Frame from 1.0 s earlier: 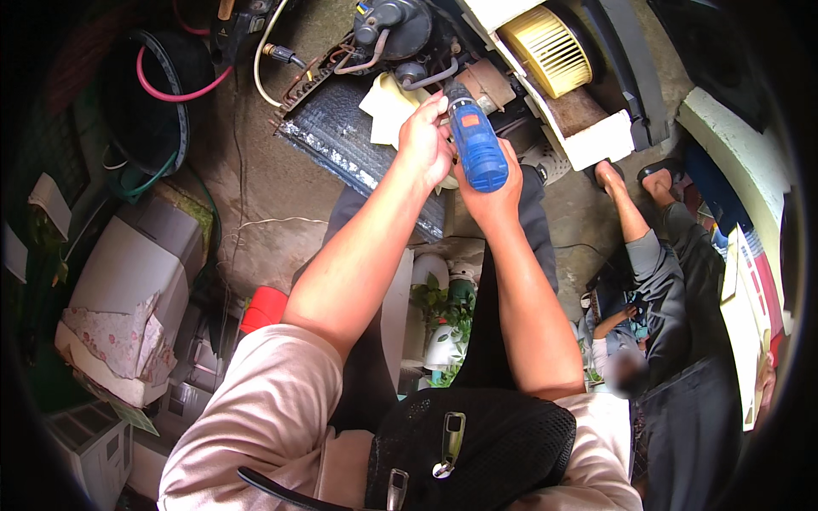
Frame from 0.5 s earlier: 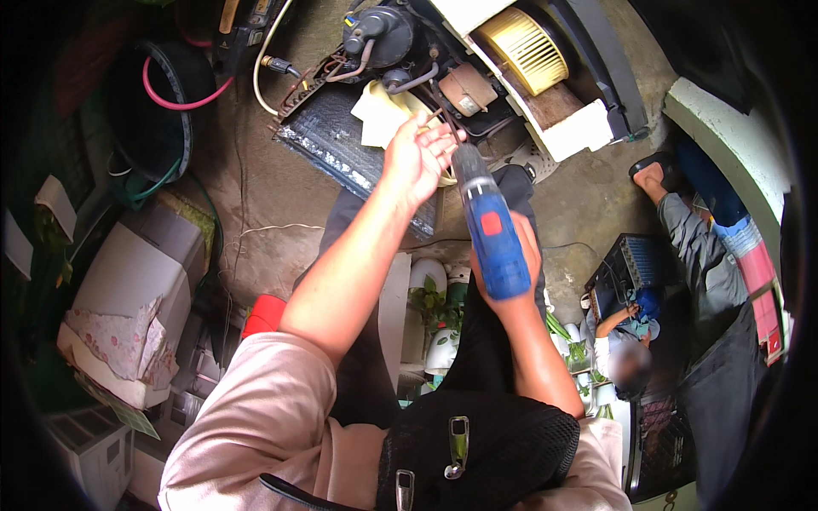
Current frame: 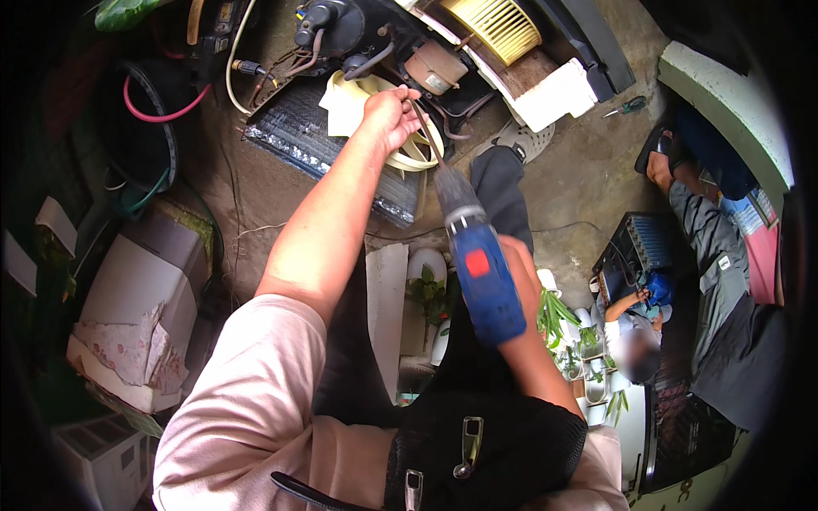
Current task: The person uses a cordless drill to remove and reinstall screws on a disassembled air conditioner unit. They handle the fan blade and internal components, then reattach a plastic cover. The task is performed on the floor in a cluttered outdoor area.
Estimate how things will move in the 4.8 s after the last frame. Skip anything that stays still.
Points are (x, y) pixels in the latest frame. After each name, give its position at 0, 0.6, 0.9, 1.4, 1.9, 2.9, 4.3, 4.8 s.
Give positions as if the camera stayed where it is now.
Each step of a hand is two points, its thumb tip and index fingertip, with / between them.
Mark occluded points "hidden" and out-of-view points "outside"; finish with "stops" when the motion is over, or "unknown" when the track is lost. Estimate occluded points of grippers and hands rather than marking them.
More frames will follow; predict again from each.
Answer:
blue cordless drill: (481, 271) (422, 207) (424, 199) (407, 173) (410, 210) (526, 331) (306, 184) (289, 179)
left hand: (400, 84)/(413, 91) (402, 82)/(414, 84) (403, 81)/(413, 82) (406, 74)/(414, 79) (405, 78)/(408, 80) (341, 152)/(348, 167) (297, 159)/(286, 174) (237, 181)/(244, 169)
right hand: (472, 275)/(482, 244) (417, 224)/(444, 194) (417, 211)/(441, 189) (420, 190)/(442, 168) (437, 214)/(447, 193) (519, 326)/(533, 305) (443, 114)/(472, 107) (447, 50)/(452, 55)

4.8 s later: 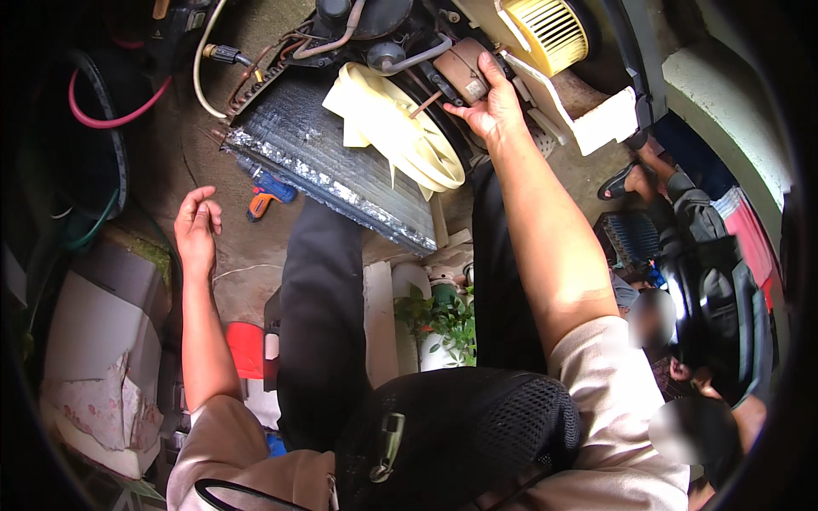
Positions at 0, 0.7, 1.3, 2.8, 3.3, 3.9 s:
fan motor with yellow blower wheel and fan blade: (465, 70) (472, 75) (469, 75) (475, 107) (503, 123) (501, 131)
left hand: (205, 204)/(213, 188) (439, 116)/(420, 95) (415, 104)/(411, 88) (418, 137)/(409, 121) (442, 180)/(443, 135) (479, 176)/(460, 130)
right hand: (479, 53)/(471, 58) (473, 61)/(466, 68) (466, 60)/(461, 66) (460, 108)/(493, 94) (456, 176)/(493, 130) (464, 185)/(486, 142)

